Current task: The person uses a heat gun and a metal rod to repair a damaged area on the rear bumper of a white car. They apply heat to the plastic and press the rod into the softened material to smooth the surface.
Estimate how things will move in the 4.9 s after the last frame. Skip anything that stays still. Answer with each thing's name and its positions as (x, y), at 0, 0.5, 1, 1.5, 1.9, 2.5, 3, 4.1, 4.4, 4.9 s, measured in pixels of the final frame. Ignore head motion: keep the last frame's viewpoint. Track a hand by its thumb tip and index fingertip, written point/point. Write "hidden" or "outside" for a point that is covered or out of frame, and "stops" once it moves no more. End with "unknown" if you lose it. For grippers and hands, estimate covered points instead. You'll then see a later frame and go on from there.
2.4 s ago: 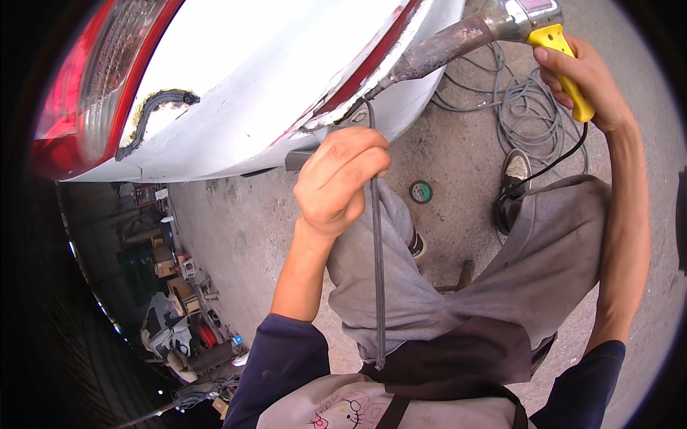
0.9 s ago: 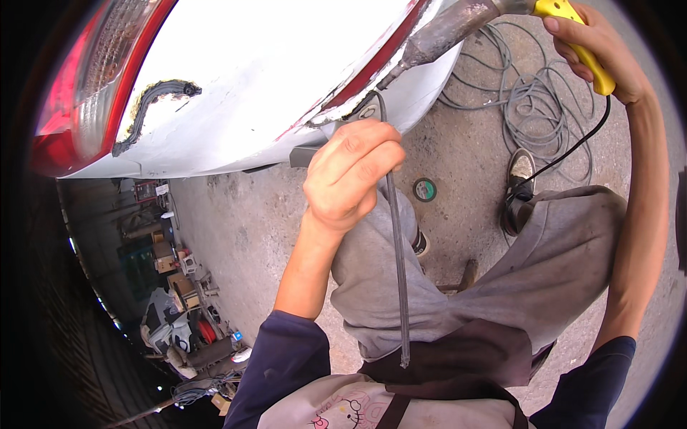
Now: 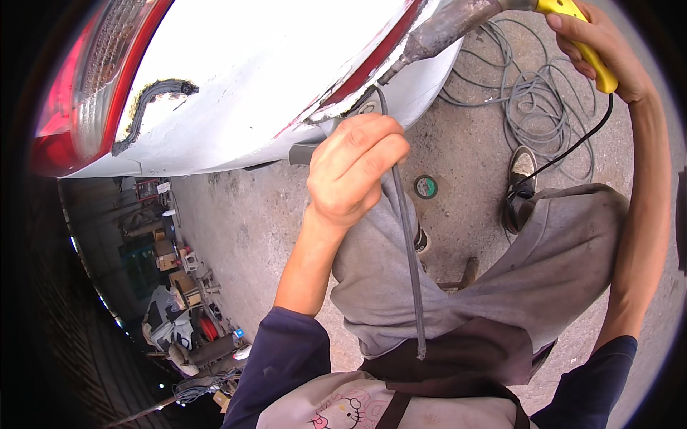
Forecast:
heat gun with yellow handle: (505, 4) (507, 5) (507, 6) (509, 8) (510, 7) (510, 8) (513, 10) stops
dark gray welding rod: (406, 223) (404, 223) (400, 224) (397, 224) (393, 223) (394, 221) (384, 221) (385, 219) (385, 220) (375, 218)
left hand: (397, 155)/(398, 141) (396, 151)/(399, 139) (389, 154)/(395, 140) (385, 150)/(394, 136) (384, 147)/(393, 136) (385, 147)/(393, 133) (379, 142)/(390, 130) (380, 139)/(390, 125) stops
right hand: (544, 20)/(551, 20) (540, 19)/(548, 21) (549, 25)/(551, 21) (548, 24)/(554, 25) (549, 26)/(556, 27) (553, 26)/(556, 27) (550, 26)/(558, 27) (564, 35)/(553, 27) stops

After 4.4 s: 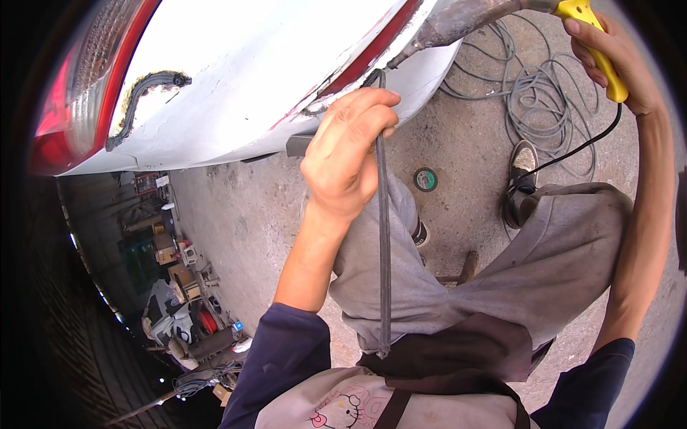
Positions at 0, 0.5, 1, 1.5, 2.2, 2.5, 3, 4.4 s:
dark gray welding rod: (384, 214) (374, 213) (375, 212) (388, 209) (351, 205) (344, 202) (336, 198) (336, 199)
left hand: (377, 129)/(388, 114) (379, 126)/(386, 116) (381, 123)/(388, 111) (386, 137)/(390, 116) (367, 121)/(376, 116) (362, 121)/(372, 115) (363, 117)/(371, 111) (364, 113)/(374, 108)
right hand: (570, 31)/(559, 21) (570, 32)/(559, 22) (572, 33)/(559, 21) (565, 24)/(566, 29) (562, 22)/(563, 26) (561, 27)/(566, 34) stops

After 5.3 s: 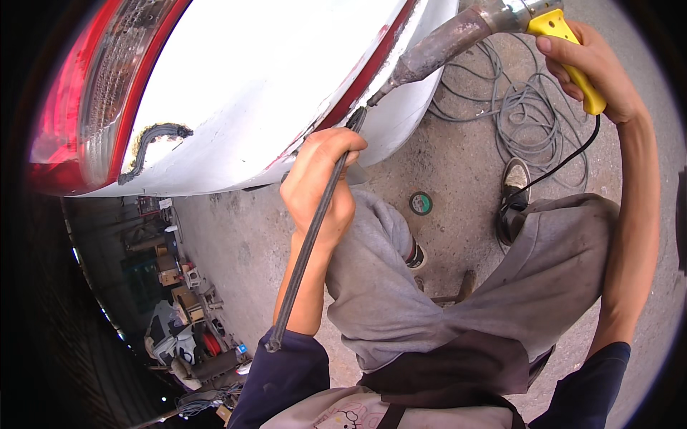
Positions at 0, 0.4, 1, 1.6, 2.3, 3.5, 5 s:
dark gray welding rod: (313, 227) (315, 226) (320, 227) (324, 225) (333, 224) stops
left hand: (346, 152)/(356, 143) (347, 152)/(357, 143) (344, 146)/(357, 142) (350, 144)/(361, 139) (356, 142)/(365, 138) (351, 148)/(367, 132) (354, 144)/(366, 131)

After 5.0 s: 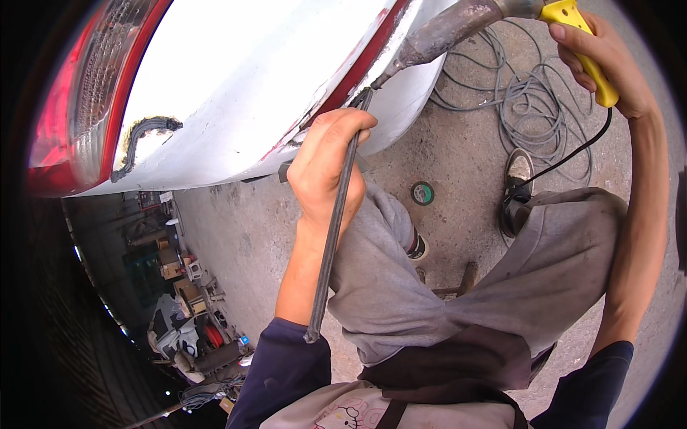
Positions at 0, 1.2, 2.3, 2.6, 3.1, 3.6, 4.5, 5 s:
heat gun with yellow handle: (505, 6) hidden (541, 97) (539, 94) (541, 87) (545, 85) (546, 99) (571, 195)
dark gray welding rod: (337, 214) (471, 48) (457, 34) (457, 35) (455, 34) (452, 33) (445, 131) (435, 188)
left hand: (354, 132)/(366, 118) (448, 74)/(457, 41) (463, 27)/(473, 10) (463, 26)/(472, 10) unknown

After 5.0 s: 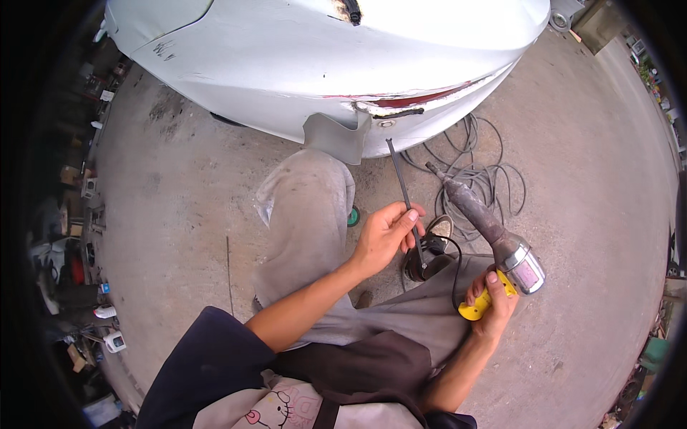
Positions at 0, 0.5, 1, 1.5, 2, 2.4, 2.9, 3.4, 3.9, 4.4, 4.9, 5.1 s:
heat gun with yellow handle: (502, 240) (497, 241) (490, 221) (497, 202) (498, 173) (499, 164) (497, 166) (495, 168) (492, 168) (488, 164) stops
dark gray welding rod: (406, 202) (324, 162) (342, 202) (352, 192) (361, 186) stops
left hand: (413, 212)/(422, 215) (337, 180)/(351, 175) (348, 206)/(361, 181) (352, 180)/(366, 173) (363, 171)/(374, 167) (362, 170)/(375, 164) (357, 174)/(373, 169) (363, 172)/(377, 166) (364, 171)/(378, 166) (367, 173)/(378, 165) (367, 172)/(378, 166) (364, 176)/(374, 170)
right hand: (495, 272)/(494, 267) (486, 270)/(483, 265) (483, 258)/(478, 252) (489, 240)/(479, 237) (495, 212)/(485, 217) (496, 200)/(486, 217) unknown

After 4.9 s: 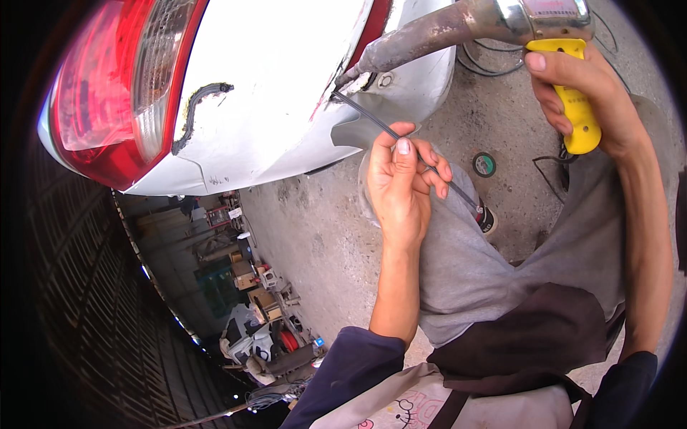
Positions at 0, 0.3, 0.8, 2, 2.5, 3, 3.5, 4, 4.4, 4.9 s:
heat gun with yellow handle: (483, 18) (479, 18) (474, 20) (476, 9) (439, 7) (415, 12) (428, 9) (454, 6) outside outside
dark gray welding rod: (412, 149) (412, 152) (412, 152) (417, 124) (413, 122) (411, 125) (417, 132) (411, 137) (407, 136) (413, 142)
left hand: (399, 142)/(410, 125) (402, 146)/(412, 130) (402, 148)/(413, 133) (409, 123)/(422, 112) (405, 123)/(416, 111) (405, 125)/(416, 113) (408, 129)/(421, 114) (404, 134)/(415, 115) (398, 134)/(409, 113) (406, 140)/(419, 120)
right hand: (525, 56)/(548, 89) (524, 58)/(548, 91) (517, 59)/(542, 91) (537, 32)/(548, 50) (502, 13)/(520, 34) (496, 0)/(514, 22) (528, 5)/(540, 25) (522, 21)/(538, 39) (518, 14)/(534, 32) (520, 18)/(542, 42)

